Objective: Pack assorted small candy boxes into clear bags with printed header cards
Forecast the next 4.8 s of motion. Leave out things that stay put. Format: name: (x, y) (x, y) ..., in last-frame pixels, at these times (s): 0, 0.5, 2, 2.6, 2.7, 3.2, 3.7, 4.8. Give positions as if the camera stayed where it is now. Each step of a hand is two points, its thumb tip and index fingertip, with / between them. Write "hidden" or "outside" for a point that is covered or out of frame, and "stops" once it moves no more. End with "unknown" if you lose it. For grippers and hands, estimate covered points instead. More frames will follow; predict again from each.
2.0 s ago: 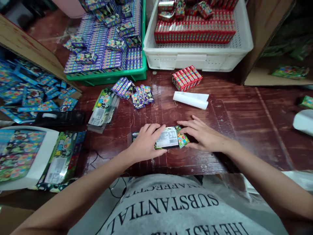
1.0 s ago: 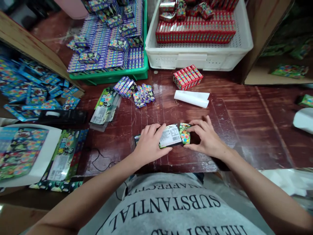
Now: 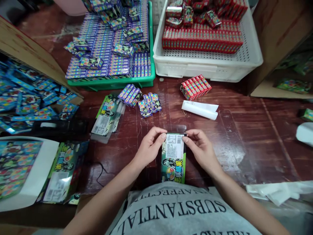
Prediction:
filled clear bag with green header card: (173, 158) (171, 156) (171, 156) (171, 157) (171, 156) (173, 153) stops
curled white sticker backing sheet: (200, 109) (200, 109) (200, 109) (200, 109) (200, 109) (196, 108) (186, 128) (189, 137)
left hand: (165, 135)/(166, 134) (167, 132)/(168, 132) (168, 134)/(166, 135) (170, 133)/(168, 134) (170, 133)/(168, 134) (171, 135)/(171, 135) (177, 127)/(172, 113) (177, 121)/(175, 128)
right hand: (186, 138)/(187, 132) (182, 136)/(178, 133) (188, 141)/(181, 135) (181, 134)/(182, 136) (181, 133)/(182, 135) (194, 109)/(192, 109) (184, 120)/(186, 122) (182, 123)/(179, 108)

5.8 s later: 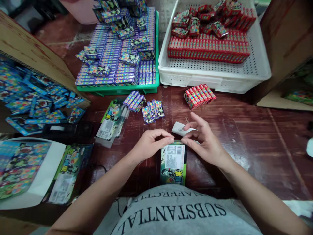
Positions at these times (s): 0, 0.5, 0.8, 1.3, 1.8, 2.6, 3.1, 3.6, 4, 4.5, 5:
filled clear bag with green header card: (173, 163) (171, 165) (170, 164) (171, 164) (171, 168) (170, 168) (170, 170) (171, 169) (169, 168) (164, 151) (184, 164)
curled white sticker backing sheet: (186, 131) (207, 119) stops
left hand: (173, 141)/(174, 141) (170, 140)/(170, 141) (169, 139)/(169, 141) (168, 145)/(168, 145) (168, 150)/(168, 147) (166, 149)/(165, 148) (168, 151)/(168, 150) (170, 148)/(171, 147) (167, 147)/(170, 146) (153, 136)/(146, 130) (173, 157)/(169, 142)
right hand: (185, 142)/(191, 115) (180, 143)/(186, 114) (179, 140)/(180, 116) (191, 148)/(208, 126) (192, 149)/(212, 124) (190, 157)/(210, 134) (189, 153)/(204, 129) (176, 148)/(172, 117) (178, 147)/(176, 128) (194, 146)/(211, 122) (191, 154)/(215, 127)

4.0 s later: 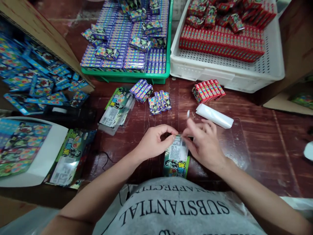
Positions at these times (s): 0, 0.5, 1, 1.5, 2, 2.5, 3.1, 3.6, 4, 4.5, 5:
filled clear bag with green header card: (177, 157) (171, 141) (192, 153) (187, 160) (187, 163) (190, 164) (188, 165) (144, 174) (97, 182) (49, 190) (64, 167)
left hand: (175, 137)/(178, 136) (161, 125)/(154, 119) (181, 147)/(178, 132) (181, 147)/(181, 138) (186, 141)/(184, 141) (190, 148)/(189, 143) (190, 146)/(189, 143) (127, 178)/(161, 151) unknown
right hand: (186, 138)/(189, 116) (202, 138)/(223, 116) (200, 145)/(229, 119) (199, 148)/(215, 127) (201, 146)/(209, 123) (206, 145)/(213, 118) (197, 146)/(197, 139) (165, 135)/(162, 126) (151, 138)/(148, 125) (55, 158)/(63, 143) (68, 149)/(80, 134)

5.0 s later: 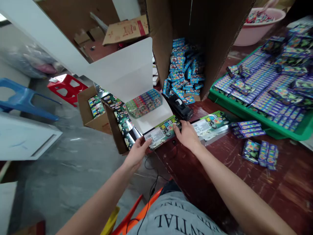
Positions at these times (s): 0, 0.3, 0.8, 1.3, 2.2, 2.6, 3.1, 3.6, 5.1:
filled clear bag with green header card: (162, 133) (160, 137) (162, 133) (169, 131) stops
empty clear bag with green header card: hidden hidden (214, 122) (216, 133) (301, 231) outside (306, 220) (278, 196) (269, 190)
left hand: (153, 139)/(151, 137) (146, 144)/(151, 145) (149, 144)/(149, 141) (160, 139)/(148, 126) (304, 230)/(300, 225) outside (311, 216)/(309, 203) (265, 180)/(259, 173) (285, 185)/(269, 175)
right hand: (175, 125)/(180, 120) (171, 133)/(176, 120) (182, 140)/(179, 118) (199, 159)/(199, 149) outside outside outside/(302, 205) (281, 202)/(275, 197) outside

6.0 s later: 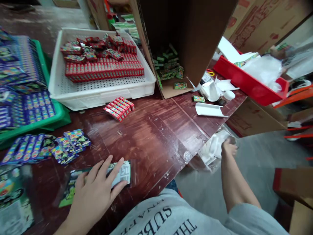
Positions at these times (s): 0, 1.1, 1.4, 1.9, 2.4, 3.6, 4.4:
empty clear bag with green header card: (98, 181) (86, 200) stops
white sheet of oval stickers: hidden hidden (40, 154) (23, 138) (34, 188) (118, 142) (140, 135)
left hand: (122, 178)/(123, 160) (107, 168)/(101, 141) (107, 150)/(100, 137) (100, 159)/(96, 142) (110, 148)/(109, 148) (124, 130)/(125, 134) (136, 138)/(138, 132)

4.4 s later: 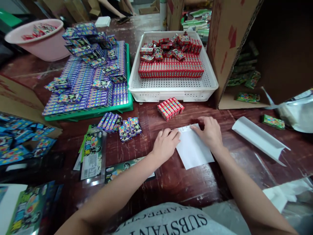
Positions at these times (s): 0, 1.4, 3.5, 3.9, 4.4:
white sheet of oval stickers: (194, 146) (194, 151) (182, 152) stops
small blue candy box: hidden hidden hidden (141, 144) (150, 136)
small purple candy box: hidden hidden (130, 129) (159, 144) (160, 142)
left hand: (179, 141)/(182, 135) (176, 146)/(180, 139) outside (130, 133)/(136, 132) (140, 145)/(136, 136)
right hand: (193, 127)/(196, 122) (196, 129)/(201, 122) (139, 140)/(126, 121) (158, 151)/(156, 133) (150, 149)/(161, 132)

